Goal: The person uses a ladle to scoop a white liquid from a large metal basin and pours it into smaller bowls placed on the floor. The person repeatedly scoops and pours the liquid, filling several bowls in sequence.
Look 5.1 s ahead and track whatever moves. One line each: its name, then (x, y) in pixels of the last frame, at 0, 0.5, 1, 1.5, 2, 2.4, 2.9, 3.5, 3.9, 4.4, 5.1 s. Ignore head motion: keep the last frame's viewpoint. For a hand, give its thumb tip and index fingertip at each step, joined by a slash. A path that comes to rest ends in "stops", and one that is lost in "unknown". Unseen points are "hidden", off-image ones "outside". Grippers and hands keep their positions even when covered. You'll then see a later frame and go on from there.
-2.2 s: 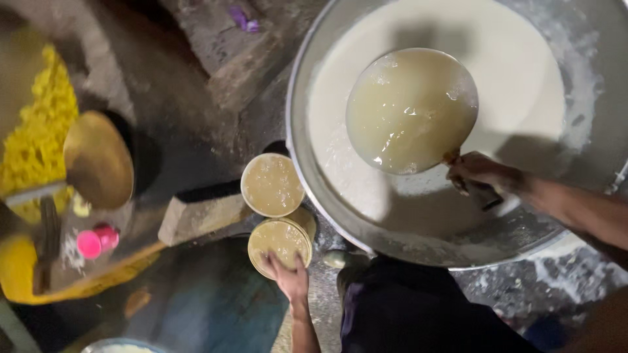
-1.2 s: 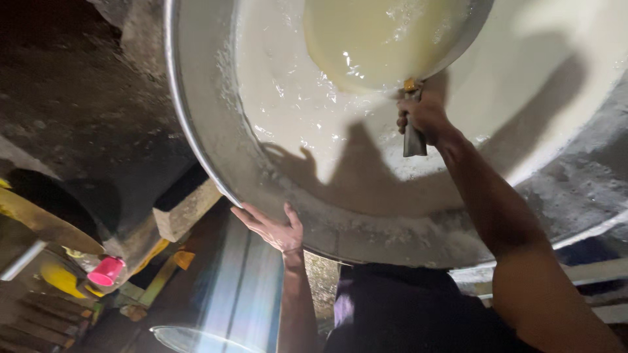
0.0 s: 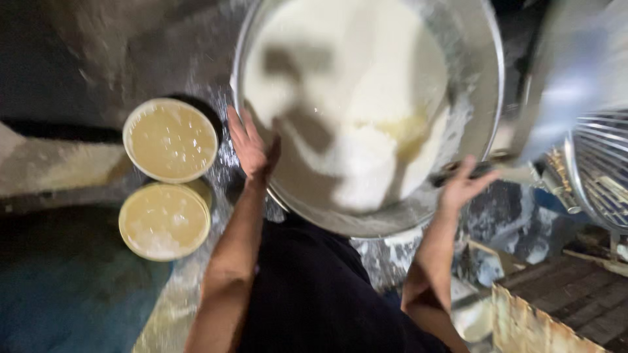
large metal ladle: (554, 93) (366, 21) (321, 44) (332, 102) (373, 145) (400, 166) (445, 136) (441, 106) (428, 143) (410, 169) (381, 146)
left hand: (275, 129)/(240, 107) (270, 130)/(236, 109) (270, 131)/(232, 111) (269, 131)/(233, 110) (265, 129)/(228, 108) (262, 128)/(226, 106) (263, 124)/(231, 96) (257, 124)/(224, 96) stops
right hand: (475, 160)/(499, 170) (373, 92)/(385, 91) (340, 94)/(350, 90) (354, 134)/(359, 131) (374, 175)/(386, 173) (406, 197)/(410, 196) (463, 185)/(467, 179) (417, 143)/(431, 149) (409, 161)/(408, 175) (388, 173)/(387, 186) (362, 163)/(369, 173)

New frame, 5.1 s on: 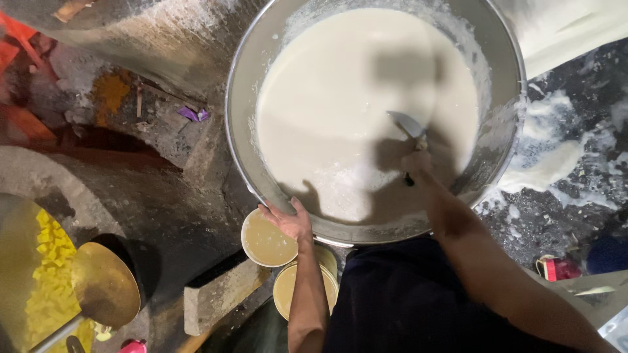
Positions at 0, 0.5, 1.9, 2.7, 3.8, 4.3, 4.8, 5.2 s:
large metal ladle: (408, 126) (351, 128) (358, 187) (438, 197) (576, 140) (436, 72) (456, 118) (443, 133)
right hand: (403, 153)/(419, 154) (363, 155)/(374, 150) (392, 205)/(392, 195) (491, 212)/(486, 201) outside (465, 122)/(476, 115) (436, 157)/(440, 162) (426, 163)/(422, 167)

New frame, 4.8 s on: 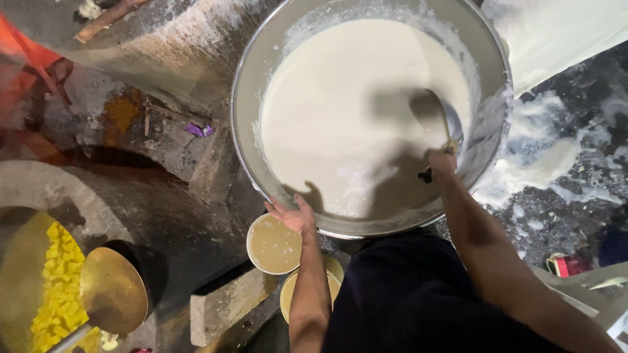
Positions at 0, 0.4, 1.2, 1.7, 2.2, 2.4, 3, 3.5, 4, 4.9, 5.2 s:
large metal ladle: (444, 118) (434, 133) (372, 116) (324, 135) (314, 164) (321, 173) (372, 181) (421, 188) (459, 190) (509, 113) (407, 84)
right hand: (429, 155)/(432, 161) (420, 162)/(416, 166) (374, 142)/(381, 151) (344, 158)/(351, 149) (339, 180)/(342, 173) (348, 191)/(350, 182) (407, 200)/(405, 187) (466, 200)/(461, 191) (526, 200)/(528, 198) (606, 145)/(613, 139) (422, 128)/(427, 120)

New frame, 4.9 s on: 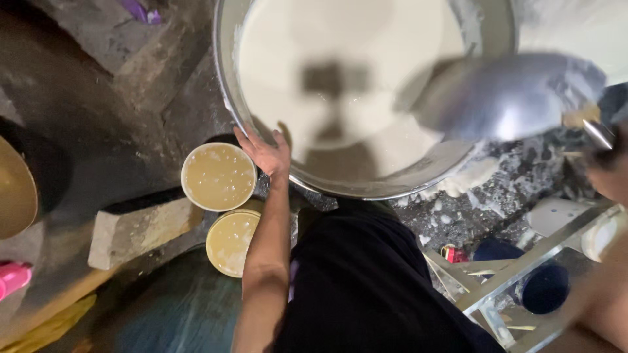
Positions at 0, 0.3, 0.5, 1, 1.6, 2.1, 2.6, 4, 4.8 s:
large metal ladle: (515, 96) (438, 30) (402, 22) (348, 38) (303, 53) (334, 96) (380, 112) (344, 85) outside
left hand: (275, 133)/(243, 122) (273, 136)/(239, 128) (272, 141)/(238, 132) (274, 144)/(241, 134) (275, 146)/(244, 134) (272, 146)/(242, 134) (272, 136)/(239, 131) (228, 236)/(188, 246) outside
right hand: (584, 149)/(592, 145) (434, 85)/(441, 79) (384, 54)/(394, 50) (345, 50)/(351, 43) (331, 82)/(339, 73) (352, 118)/(360, 110) (386, 129)/(391, 127) (355, 143)/(356, 139) outside

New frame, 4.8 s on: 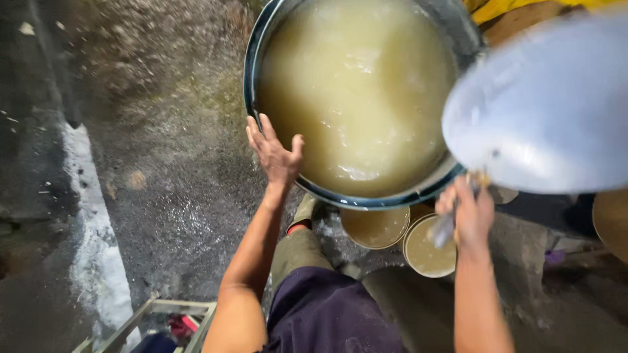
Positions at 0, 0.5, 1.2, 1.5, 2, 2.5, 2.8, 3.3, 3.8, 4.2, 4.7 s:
large metal ladle: (540, 110) (387, 61) (315, 74) (384, 84) (533, 271) outside outside outside outside outside outside
left hand: (297, 138)/(260, 115) (288, 136)/(251, 115) (269, 127)/(233, 115) (280, 122)/(247, 103) (315, 118)/(293, 97) (460, 286)/(477, 267) outside/(565, 340) outside outside/(569, 343) (525, 349)/(566, 336) outside/(537, 334)
right hand: (459, 178)/(459, 184) (379, 138)/(380, 130) (340, 153)/(347, 153) (392, 176)/(399, 180) (483, 349)/(481, 350) outside outside outside outside outside outside

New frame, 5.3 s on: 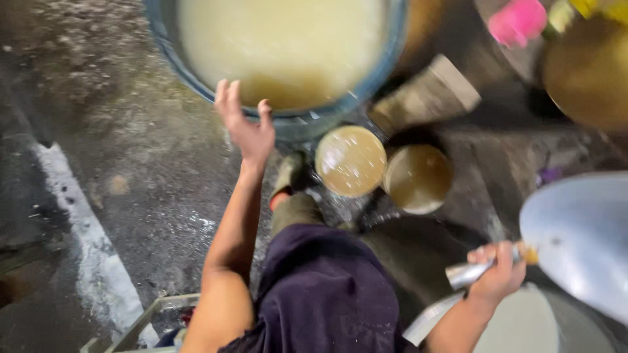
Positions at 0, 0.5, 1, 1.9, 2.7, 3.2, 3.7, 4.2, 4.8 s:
large metal ladle: (579, 245) outside (234, 43) (345, 69) (570, 293) (545, 300) (547, 313) (525, 327) outside
left hand: (263, 104)/(235, 82) (183, 105)/(136, 90) (167, 97)/(134, 80) (140, 89)/(106, 77) (486, 213)/(499, 186) (507, 217)/(513, 186) (492, 212)/(515, 187) (493, 211)/(514, 184) (502, 214)/(520, 187)
right hand: (504, 242)/(503, 253) (315, 47)/(322, 41) (265, 107)/(267, 106) (357, 162)/(363, 164) (513, 332)/(510, 338) (488, 306)/(485, 306) (502, 303)/(502, 303) (480, 318)/(475, 319) outside

